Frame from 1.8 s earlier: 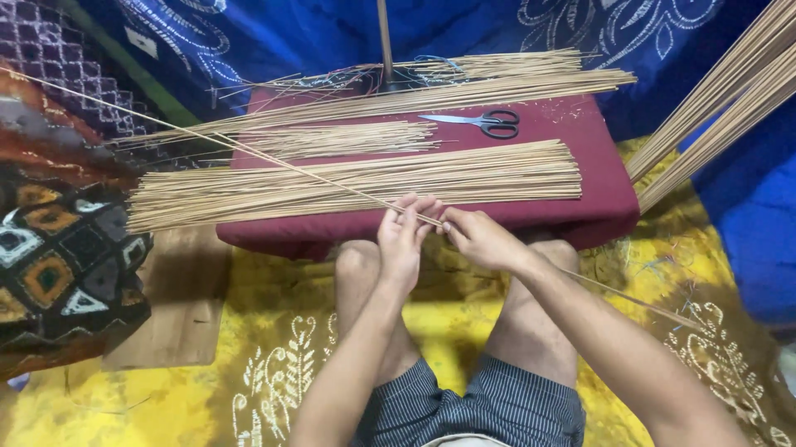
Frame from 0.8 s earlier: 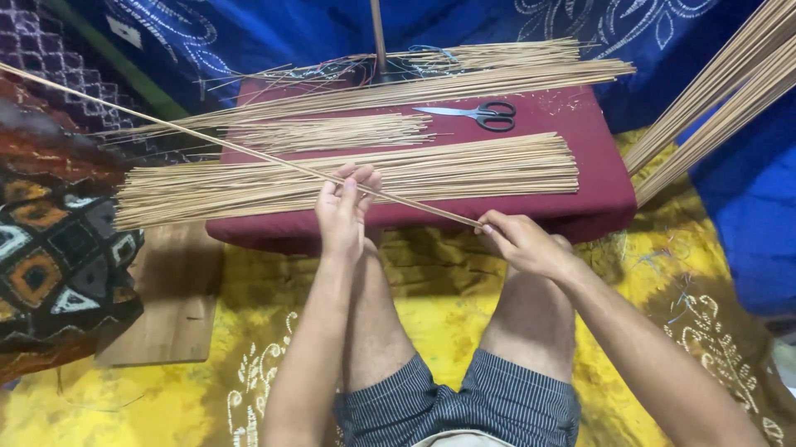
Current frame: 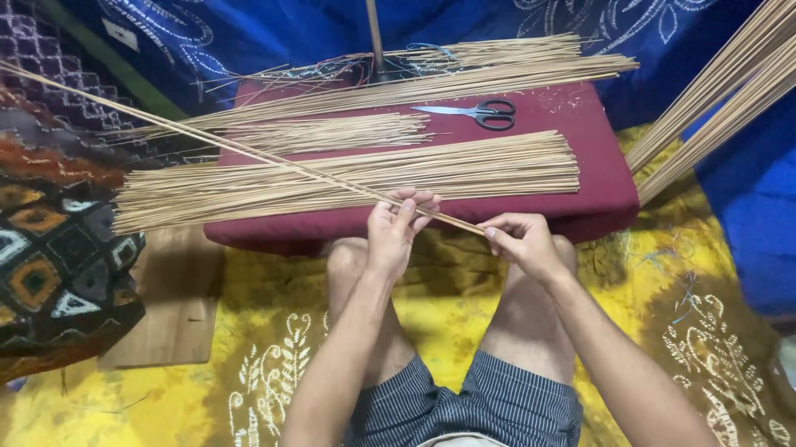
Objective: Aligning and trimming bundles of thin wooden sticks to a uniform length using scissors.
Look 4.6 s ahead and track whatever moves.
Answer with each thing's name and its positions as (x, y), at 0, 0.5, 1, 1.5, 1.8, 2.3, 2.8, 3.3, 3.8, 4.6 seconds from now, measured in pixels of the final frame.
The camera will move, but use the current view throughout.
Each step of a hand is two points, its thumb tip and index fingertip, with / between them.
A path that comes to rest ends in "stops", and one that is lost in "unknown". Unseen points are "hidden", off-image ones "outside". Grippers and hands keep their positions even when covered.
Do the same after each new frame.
pair of thin wooden sticks: (261, 156) (274, 183) (277, 182) (267, 179) (265, 175) (232, 157) (257, 143) (228, 129) (308, 172) (334, 184)
left hand: (412, 201)/(413, 190) (418, 211)/(409, 210) (404, 201)/(395, 201) (403, 197)/(393, 197) (409, 200)/(401, 199) (439, 209)/(433, 211) (368, 178)/(371, 160) (409, 198)/(416, 188) (372, 188)/(379, 175) (346, 185)/(351, 174)
right hand: (488, 232)/(479, 226) (544, 201)/(495, 200) (529, 206)/(511, 200) (517, 232)/(507, 220) (518, 236)/(512, 224) (460, 234)/(459, 241) (502, 245)/(498, 256) (458, 234)/(446, 236) (493, 255)/(498, 273) (477, 249)/(477, 266)

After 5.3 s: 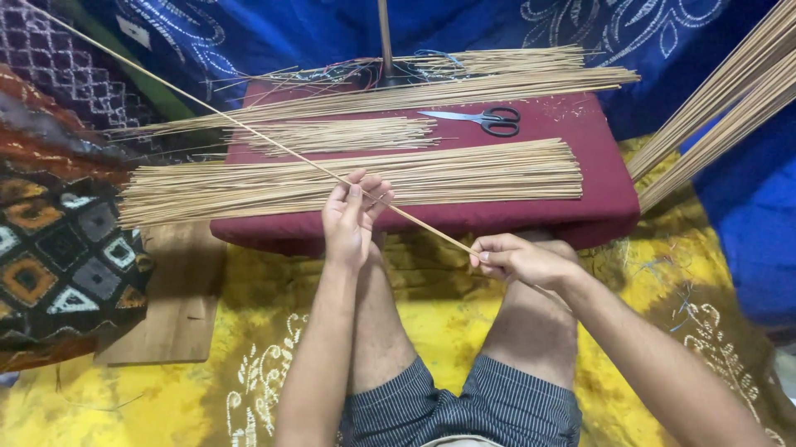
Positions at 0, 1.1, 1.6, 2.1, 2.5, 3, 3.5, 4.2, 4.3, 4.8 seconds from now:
pair of thin wooden sticks: (342, 180) (342, 174) (361, 193) (340, 158) (361, 163) (374, 169) (432, 214) (430, 208) (430, 208) (429, 198)
left hand: (356, 186)/(361, 171) (344, 169)/(350, 154) (352, 181)/(358, 172) (387, 183)/(397, 171) (358, 162)/(369, 145) (363, 158)/(373, 144) (380, 172)/(391, 164) (395, 176)/(405, 168) (395, 176)/(406, 167) (399, 171)/(410, 163)
right hand: (479, 258)/(474, 266) (480, 252)/(471, 265) (466, 250)/(456, 262) (452, 228)/(445, 243) (475, 239)/(472, 246) (488, 250)/(491, 256) (497, 143)/(496, 138) (501, 136)/(503, 122) (501, 134)/(503, 123) (500, 137)/(511, 129)

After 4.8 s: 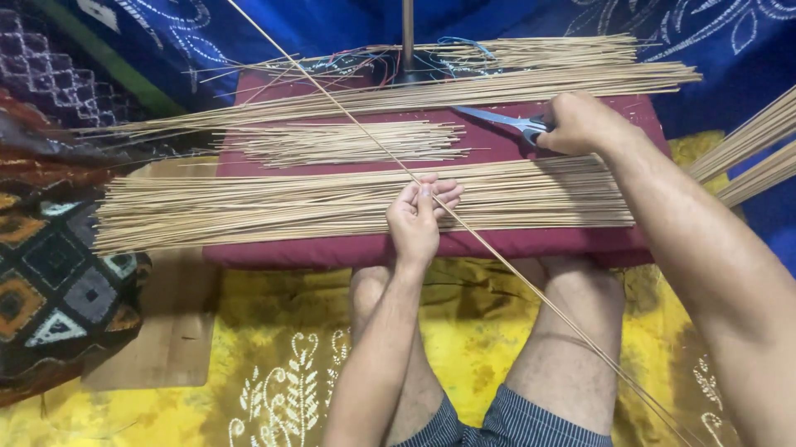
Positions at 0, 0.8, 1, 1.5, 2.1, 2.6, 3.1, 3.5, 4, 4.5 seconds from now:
black-handled scissors: (520, 125) (472, 168) (468, 166) (464, 165) (456, 165) (487, 121) (524, 131) stops
pair of thin wooden sticks: (458, 220) (462, 225) (463, 226) (464, 223) (463, 229) (530, 302) (529, 300) (513, 269) (577, 244) (557, 237)
left hand: (423, 187)/(436, 177) (428, 188)/(440, 174) (432, 187)/(442, 172) (431, 186)/(444, 172) (426, 186)/(439, 177) (419, 184)/(432, 177) (415, 185)/(429, 175) (376, 184)/(388, 173) (287, 196)/(301, 181) (444, 233)/(452, 223)
right hand: (540, 146)/(550, 135) (480, 197)/(517, 172) (476, 196)/(507, 169) (471, 191)/(503, 166) (467, 179)/(493, 158) (494, 139)/(531, 126) (556, 134)/(563, 118) (461, 237)/(457, 252) (504, 228)/(496, 232) (483, 232)/(469, 229)

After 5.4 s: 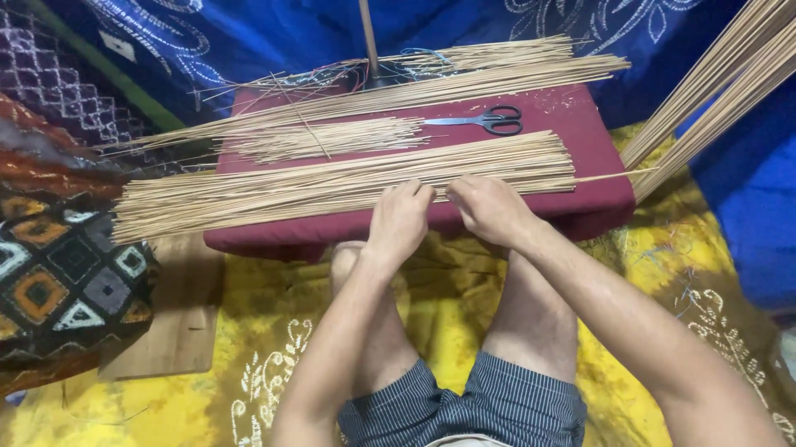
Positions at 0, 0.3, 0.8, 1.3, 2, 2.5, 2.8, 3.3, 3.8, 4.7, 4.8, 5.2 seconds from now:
pair of thin wooden sticks: (435, 192) (376, 193) (333, 183) (328, 173) hidden hidden hidden hidden hidden hidden hidden hidden
left hand: (421, 204)/(430, 198) (374, 206)/(383, 200) (379, 182)/(384, 181) (401, 170)/(403, 172) (386, 171)/(385, 165) (310, 165)/(313, 163) (313, 167)/(317, 166) (312, 169)/(316, 166) (334, 135)/(332, 130) (338, 135)/(330, 137) stops
right hand: (461, 205)/(452, 196) (499, 189)/(498, 186) (555, 156)/(548, 153) (567, 154)/(569, 144) (581, 141)/(581, 130) (369, 155)/(372, 154) (331, 161)/(343, 160) (401, 139)/(401, 134) (403, 119)/(402, 114) (399, 111)/(403, 110) (400, 112)/(402, 110) (414, 95)/(415, 89)

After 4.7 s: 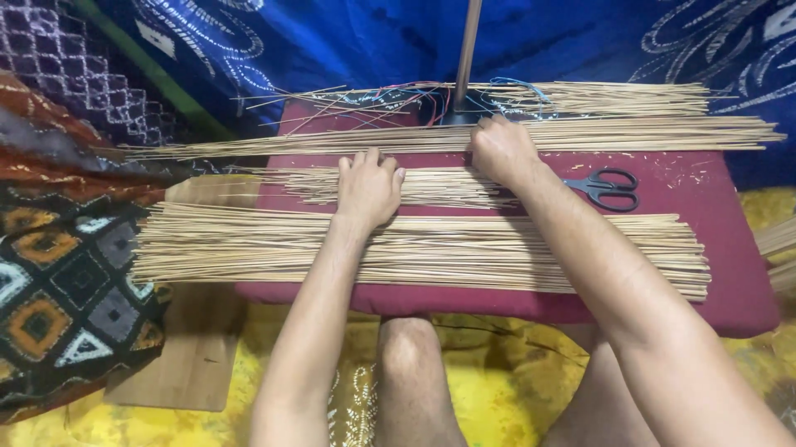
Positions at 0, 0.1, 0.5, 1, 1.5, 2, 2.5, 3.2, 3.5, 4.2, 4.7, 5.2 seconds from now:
long thin wooden stick: hidden hidden (500, 115) (672, 137) (628, 218) (501, 254) (418, 263) (415, 228) (414, 220) (402, 273) (367, 316) (370, 322)
left hand: (404, 173)/(393, 172) (403, 173)/(393, 172) (404, 173)/(393, 171) (454, 218)/(442, 199) (506, 246)/(520, 222) (477, 260)/(481, 261) (505, 284)/(515, 274) (535, 234)/(538, 231) (517, 230)/(518, 227) (490, 277)/(490, 274) (489, 320)/(484, 321) (492, 328)/(485, 329)
right hand: (477, 147)/(482, 147) (478, 148)/(481, 146) (502, 135)/(504, 128) (609, 126)/(607, 132) (574, 216)/(579, 214) (583, 276)/(583, 273) (605, 288)/(603, 281) (686, 233)/(685, 224) (681, 234)/(678, 226) (678, 289)/(680, 274) (635, 314)/(642, 305) (625, 319)/(641, 304)

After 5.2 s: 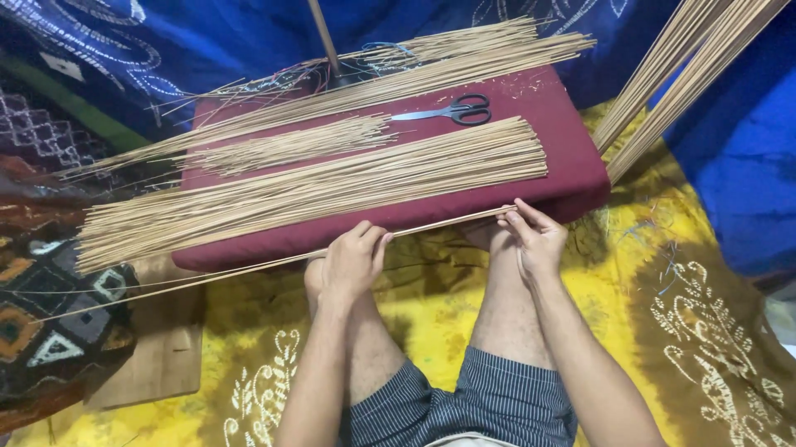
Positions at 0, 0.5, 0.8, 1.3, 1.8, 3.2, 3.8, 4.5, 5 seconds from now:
long thin wooden stick: (292, 258) (294, 258) (292, 259) (290, 260) (295, 255) (434, 237) (489, 231) (531, 237) (514, 245)
left hand: (389, 236)/(386, 240) (390, 237)/(388, 238) (389, 237)/(389, 238) (386, 238)/(386, 239) (410, 237)/(409, 238) (391, 241)/(393, 246) (373, 237)/(376, 240) (337, 225)/(344, 222) (347, 191)/(349, 171)
right hand: (510, 215)/(519, 199) (511, 215)/(520, 198) (510, 215)/(519, 200) (529, 213)/(552, 194) (448, 251)/(437, 238) (451, 249)/(452, 245) (471, 240)/(468, 237) (457, 230)/(454, 232) (458, 228)/(450, 232)

